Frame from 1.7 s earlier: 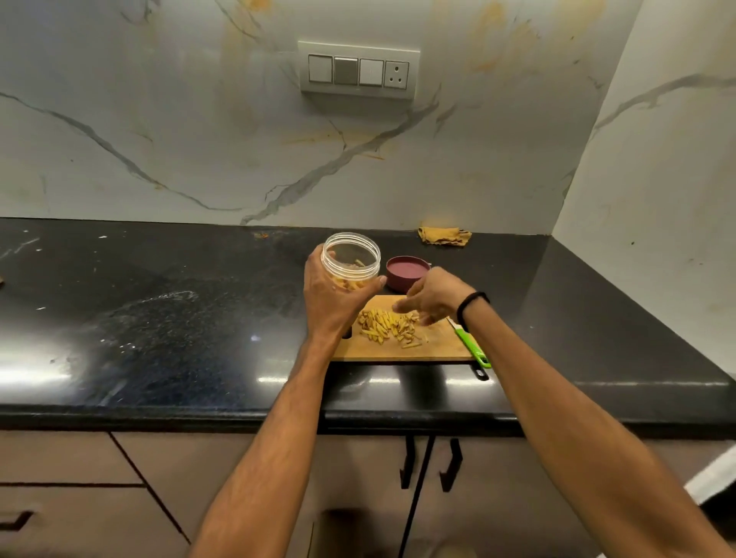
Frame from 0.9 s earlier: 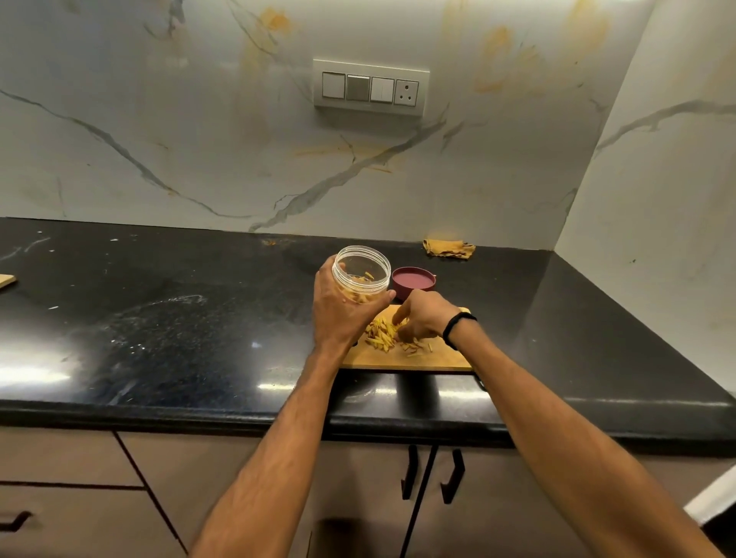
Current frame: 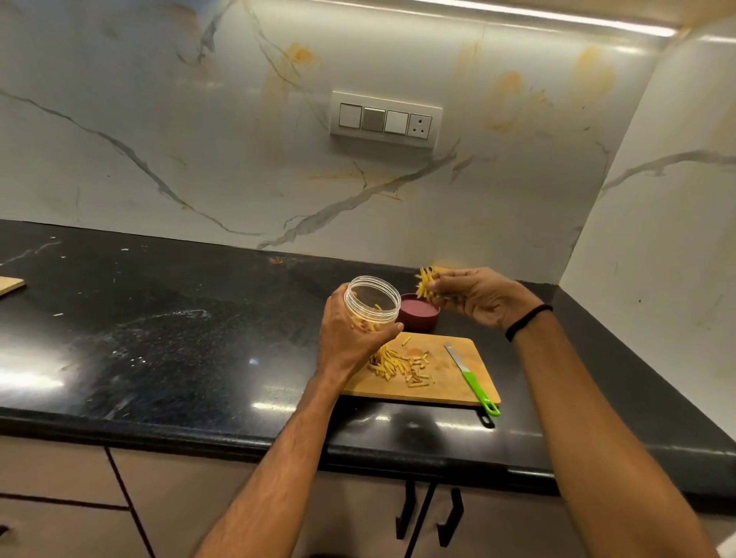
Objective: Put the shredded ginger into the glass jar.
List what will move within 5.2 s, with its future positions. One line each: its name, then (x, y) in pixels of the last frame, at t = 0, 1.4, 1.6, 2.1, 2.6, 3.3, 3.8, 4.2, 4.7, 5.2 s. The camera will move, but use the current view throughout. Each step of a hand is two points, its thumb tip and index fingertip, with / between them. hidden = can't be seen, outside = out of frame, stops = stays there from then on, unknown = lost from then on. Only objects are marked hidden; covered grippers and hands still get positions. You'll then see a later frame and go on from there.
clear glass jar: (371, 306) (358, 301) (358, 301) (368, 307) (371, 309) (342, 299) (368, 305) (371, 307) stops
shredded ginger: (425, 283) (382, 355) (382, 354) (402, 363) (402, 363) (380, 356) (402, 353) (407, 360) (418, 325) (379, 307)
left hand: (401, 326)/(354, 285) (391, 314)/(340, 284) (391, 316)/(341, 284) (397, 327)/(350, 286) (400, 331)/(354, 286) (374, 307)/(321, 286) (393, 328)/(346, 283) (390, 331)/(351, 282) stops
right hand: (431, 287)/(425, 284) (366, 370)/(377, 346) (385, 358)/(384, 345) (416, 324)/(417, 319) (378, 277)/(380, 278) (373, 354)/(367, 350) (391, 365)/(388, 348) (405, 354)/(401, 347) (423, 321)/(423, 317) (381, 298)/(376, 286)

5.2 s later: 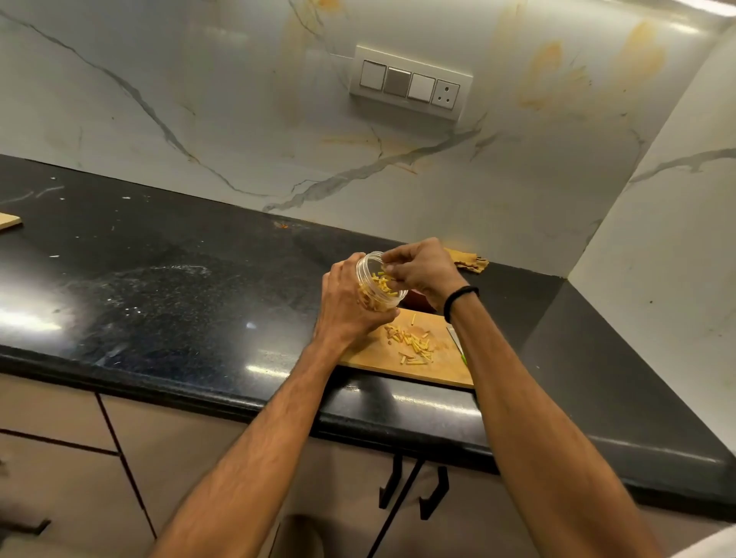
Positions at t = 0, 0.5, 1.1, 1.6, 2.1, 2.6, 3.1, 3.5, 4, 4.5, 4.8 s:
shredded ginger: (385, 281) (375, 283) (375, 289) (369, 289) (375, 291) stops
right hand: (388, 271)/(384, 259) (427, 308)/(418, 300) (404, 362)/(426, 337) (381, 331)/(394, 309) (402, 342)/(403, 326) (420, 328)/(418, 319) (393, 277)/(382, 262) (409, 260)/(409, 256) (407, 343)/(392, 325) (400, 351)/(393, 333) (390, 341)/(390, 329)

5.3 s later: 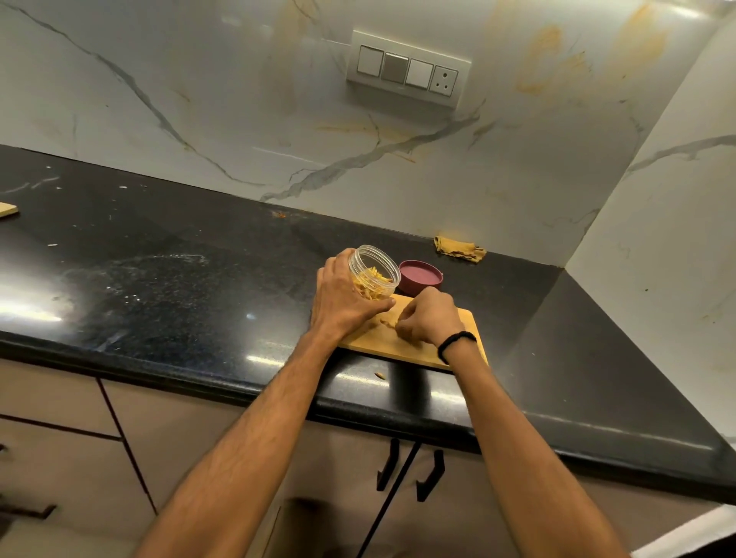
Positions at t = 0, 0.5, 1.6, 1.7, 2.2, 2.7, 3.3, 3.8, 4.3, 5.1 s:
right hand: (397, 324)/(401, 323) (382, 262)/(378, 257) (387, 308)/(387, 309) (393, 307)/(394, 309) (406, 318)/(413, 312) (383, 263)/(379, 255) (432, 306)/(436, 303) (401, 324)/(397, 321) (403, 318)/(407, 320) (423, 249)/(423, 255)

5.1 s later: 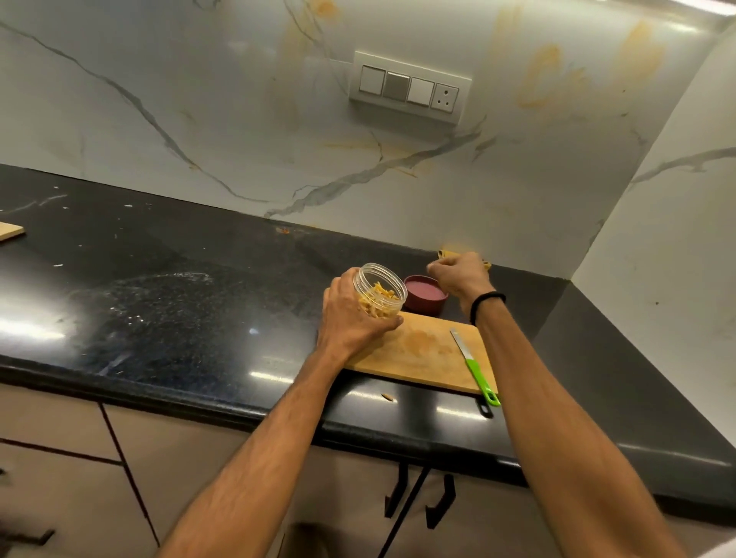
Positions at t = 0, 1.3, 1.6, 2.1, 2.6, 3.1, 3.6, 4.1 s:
clear glass jar: (378, 292) (373, 301) (373, 301) (374, 302) (374, 306) (374, 309) (368, 301) (379, 302)
maroon jar lid: (424, 295) (393, 284) (393, 285) (393, 283) (394, 286) (396, 287) (388, 285) (399, 273)
left hand: (401, 318)/(357, 269) (403, 327)/(371, 266) (404, 326)/(372, 266) (403, 327)/(374, 268) (403, 329)/(374, 268) (404, 330)/(376, 269) (403, 329)/(375, 269) (416, 318)/(380, 263)
right hand: (428, 265)/(428, 270) (389, 308)/(383, 257) (389, 314)/(387, 249) (385, 308)/(397, 250) (380, 301)/(389, 258) (387, 298)/(395, 257) (375, 310)/(374, 256) (375, 277)/(398, 249)

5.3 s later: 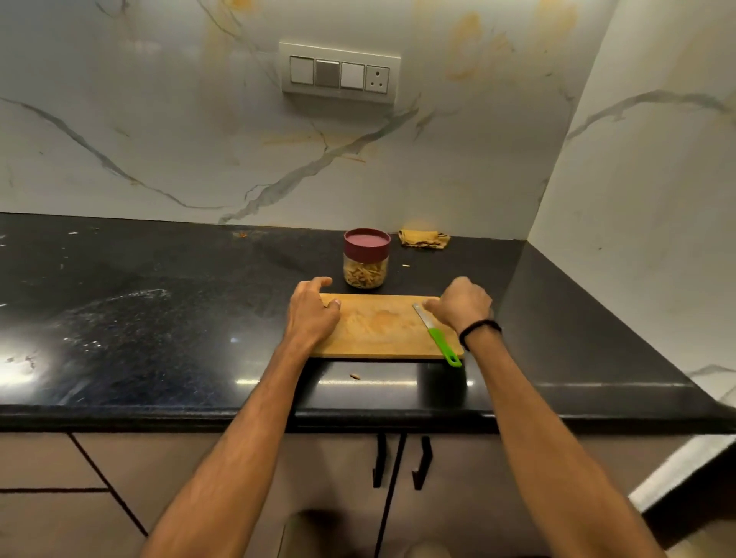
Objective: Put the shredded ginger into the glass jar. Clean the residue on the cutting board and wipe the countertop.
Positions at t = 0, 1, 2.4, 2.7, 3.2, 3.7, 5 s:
wooden cutting board: (385, 327) (392, 320) outside outside outside outside outside
green-handled knife: (438, 336) (459, 318) outside outside outside outside outside
left hand: (339, 301)/(330, 279) (330, 292)/(309, 296) (551, 553)/(532, 543) (550, 552)/(536, 543) (536, 536)/(524, 525) (539, 544)/(527, 533) (564, 556)/(549, 548)
right hand: (423, 302)/(444, 304) (456, 322)/(477, 333) outside outside outside outside outside

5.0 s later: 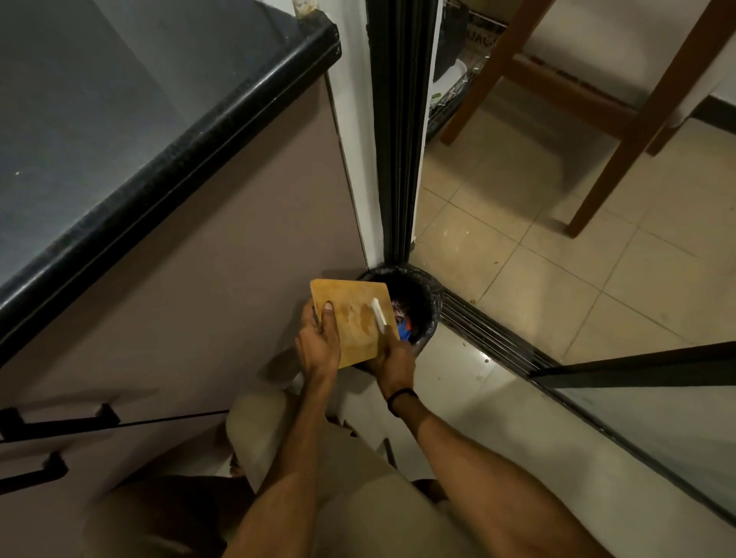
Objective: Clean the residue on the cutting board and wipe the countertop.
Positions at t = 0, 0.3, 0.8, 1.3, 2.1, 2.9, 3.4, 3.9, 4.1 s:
wooden cutting board: (353, 320) (357, 318) (346, 275) outside outside outside stops
green-handled knife: (382, 322) (411, 321) (353, 287) (133, 155) outside outside stops
left hand: (325, 301)/(320, 299) (327, 301)/(321, 295) (264, 279)/(264, 254) unknown
right hand: (378, 343)/(385, 324) (397, 336)/(403, 328) (422, 255)/(415, 275) (31, 161)/(95, 204) outside outside outside outside outside

